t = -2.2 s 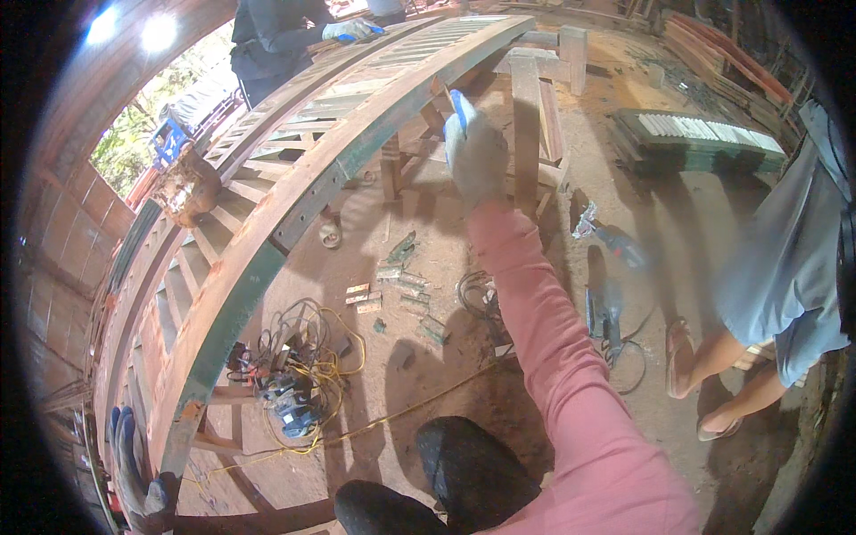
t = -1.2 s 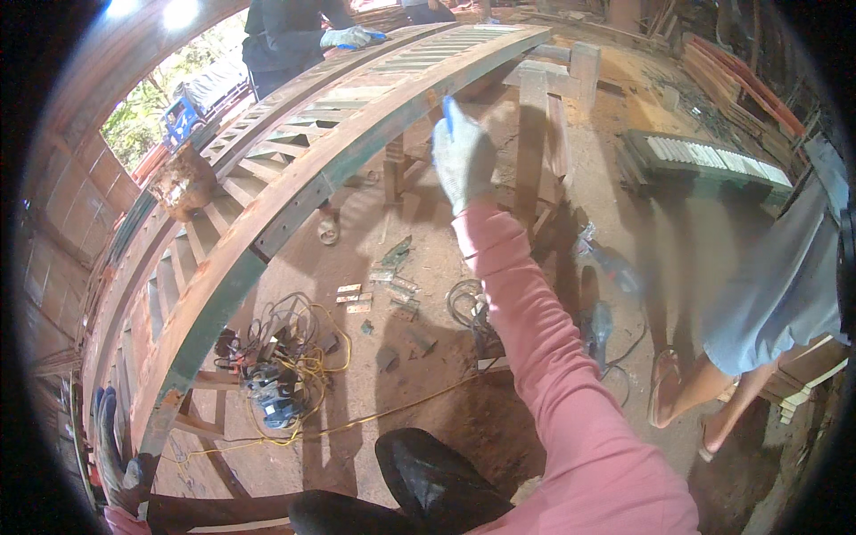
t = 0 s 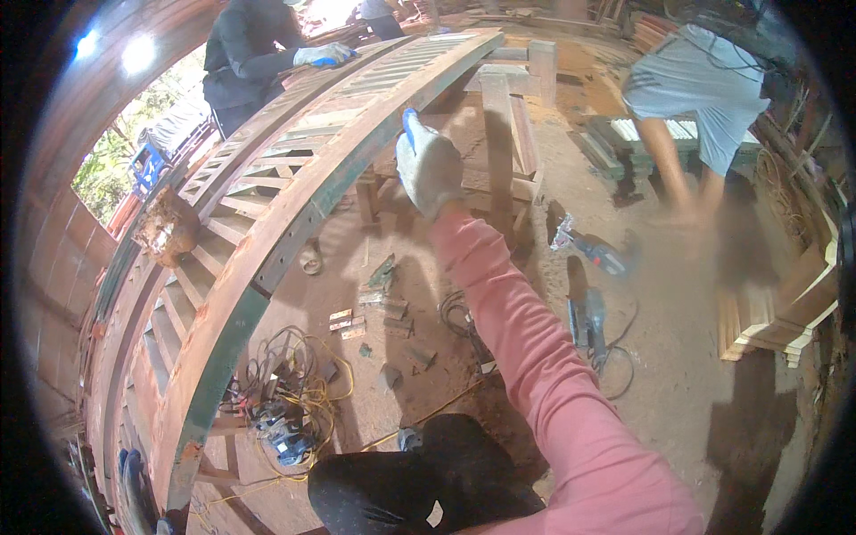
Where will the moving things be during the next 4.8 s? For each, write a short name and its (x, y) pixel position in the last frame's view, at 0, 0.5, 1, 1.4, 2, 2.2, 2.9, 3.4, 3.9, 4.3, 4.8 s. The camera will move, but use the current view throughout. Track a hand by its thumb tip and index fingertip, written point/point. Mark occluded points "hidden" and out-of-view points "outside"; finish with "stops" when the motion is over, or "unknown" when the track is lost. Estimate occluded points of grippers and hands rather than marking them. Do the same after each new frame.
small flat putty knife: (407, 114) (433, 107) (423, 112) (438, 106) (411, 116) (422, 113) (415, 105) (420, 114) (434, 112) (426, 108) (418, 102)
right hand: (403, 137)/(410, 113) (435, 125)/(437, 106) (419, 132)/(423, 125) (437, 119)/(443, 103) (410, 142)/(411, 128) (427, 133)/(425, 121) (416, 125)/(417, 107) (425, 132)/(424, 118) (436, 127)/(441, 108) (431, 127)/(435, 109) (416, 121)/(421, 105)

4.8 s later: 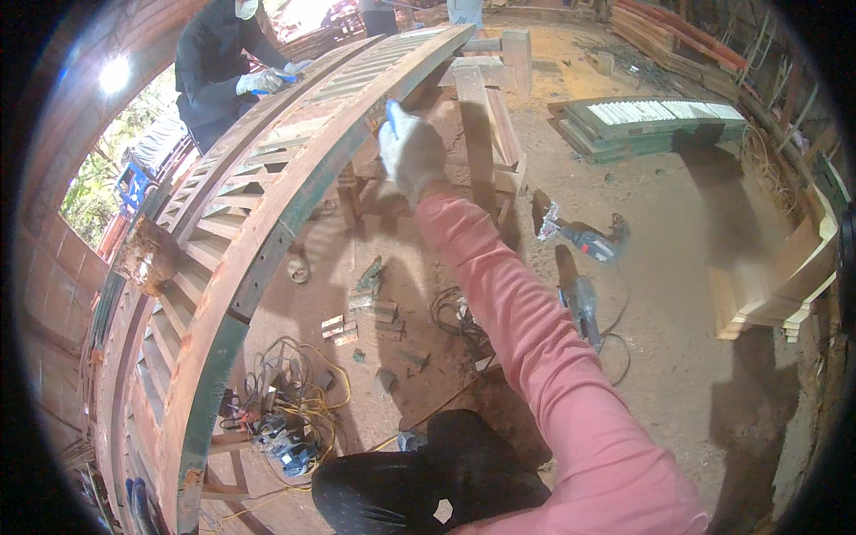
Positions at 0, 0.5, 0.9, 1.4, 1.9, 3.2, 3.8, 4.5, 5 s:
small flat putty knife: (388, 106) (387, 111) (380, 118) (396, 103) (387, 118) (366, 130) (402, 108) (372, 131) (371, 104)
right hand: (387, 126)/(391, 108) (395, 132)/(396, 112) (389, 144)/(391, 117) (399, 129)/(403, 107) (398, 142)/(395, 123) (370, 151)/(372, 135) (405, 121)/(408, 110) (391, 145)/(391, 121) (384, 134)/(382, 100)

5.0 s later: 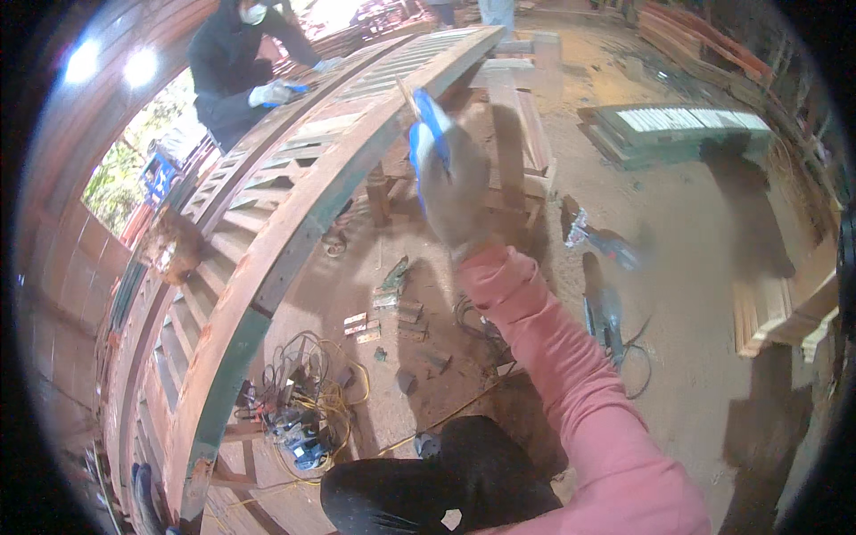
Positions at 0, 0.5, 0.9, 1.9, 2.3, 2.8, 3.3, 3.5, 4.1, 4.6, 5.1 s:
small flat putty knife: (408, 99) (330, 95) (357, 115) (223, 190) (185, 220) (181, 223) (177, 226) (175, 203) (569, 49) (540, 34) (513, 40)
left hand: (184, 530)/(137, 472) outside/(164, 505) outside/(180, 504) (217, 532)/(190, 493) (215, 534)/(190, 496) outside/(196, 500) (212, 532)/(192, 497) (219, 533)/(203, 503) (189, 371)/(193, 336) (454, 70)/(442, 60) (450, 69)/(438, 61)
right hand: (421, 131)/(419, 96) (354, 110)/(348, 88) (368, 132)/(366, 119) (196, 238)/(214, 237) (180, 198)/(198, 207) (210, 246)/(228, 246) (180, 205)/(184, 215) (176, 182)/(184, 193) (591, 43)/(584, 59) (539, 33)/(536, 41) (512, 40)/(515, 41)

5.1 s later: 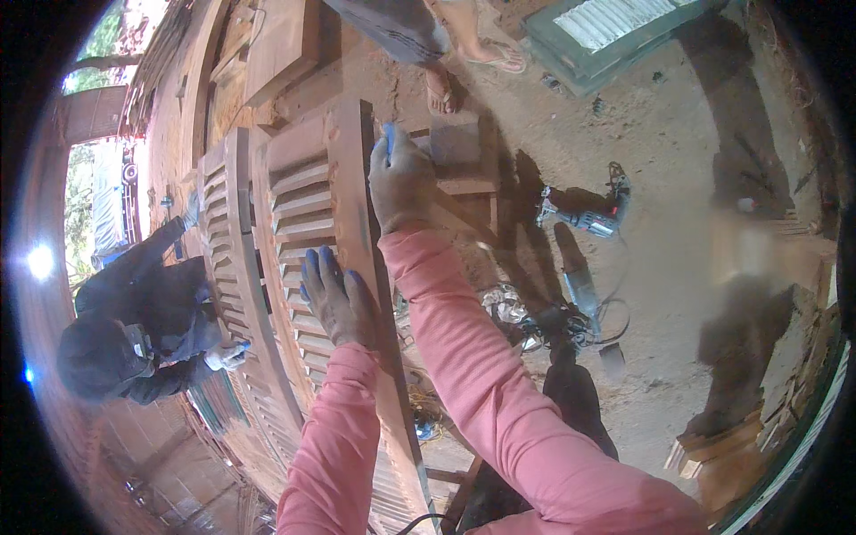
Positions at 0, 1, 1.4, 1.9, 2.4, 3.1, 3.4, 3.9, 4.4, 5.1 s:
small flat putty knife: (384, 130) (375, 127) (367, 139) (378, 152) (370, 153) (374, 157) (380, 171) (381, 151) hidden hidden
right hand: (384, 137)/(387, 127) (377, 140)/(379, 125) (366, 160)/(370, 138) (382, 173)/(383, 151) (371, 177)/(374, 153) (386, 160)/(375, 172) (392, 171)/(383, 187) (377, 165)/(385, 160) (380, 159)/(385, 157) (374, 167)/(379, 159)

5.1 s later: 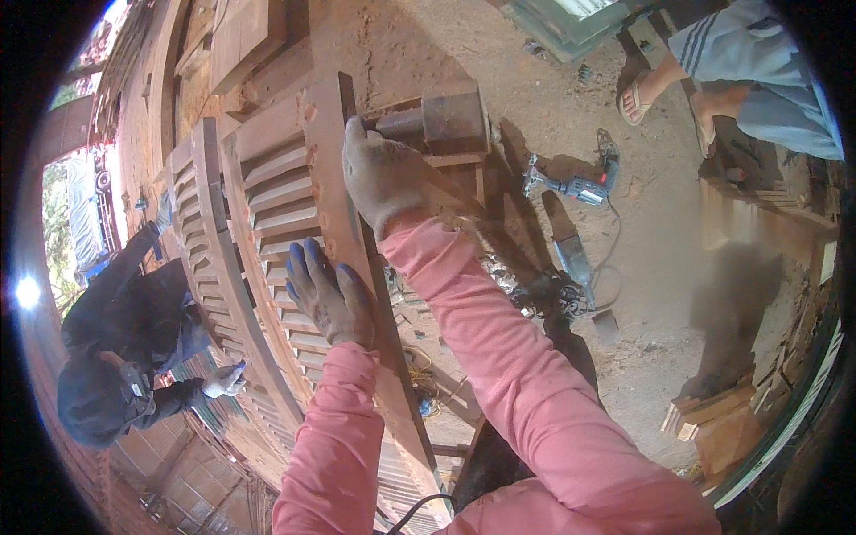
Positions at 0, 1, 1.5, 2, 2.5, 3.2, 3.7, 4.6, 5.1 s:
small flat putty knife: hidden hidden hidden hidden hidden (360, 130) (345, 113) (364, 115) (351, 137)
right hand: (356, 147)/(361, 138) (359, 161)/(362, 139) (363, 139)/(369, 132) (360, 145)/(367, 137) (355, 128)/(360, 123) (364, 153)/(367, 136) (357, 134)/(360, 127) (364, 133)/(362, 121) (363, 164)/(359, 139)

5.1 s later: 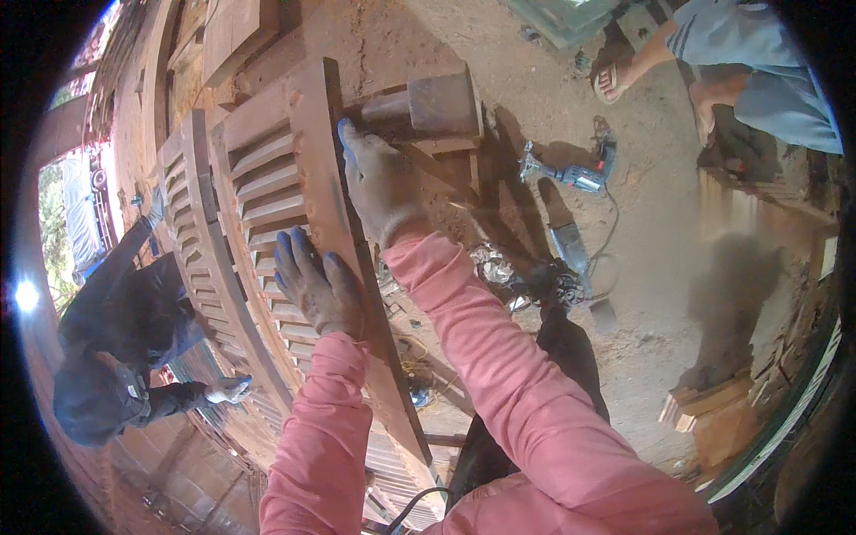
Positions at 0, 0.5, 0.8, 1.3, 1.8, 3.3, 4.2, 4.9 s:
small flat putty knife: (340, 122) (346, 108) (350, 100) (342, 121) hidden hidden (375, 485) (389, 509)
left hand: (330, 255)/(293, 230) (325, 255)/(291, 232) (323, 258)/(291, 236) (323, 259)/(292, 236) (325, 258)/(292, 235) (467, 509)/(464, 496) (400, 480)/(363, 478) (405, 477)/(376, 476)
right hand: (351, 149)/(348, 124) (339, 113)/(342, 84) (354, 126)/(355, 97) (349, 146)/(350, 124) (343, 139)/(342, 111) (500, 502)/(502, 483) (383, 492)/(390, 485) (395, 517)/(393, 505)

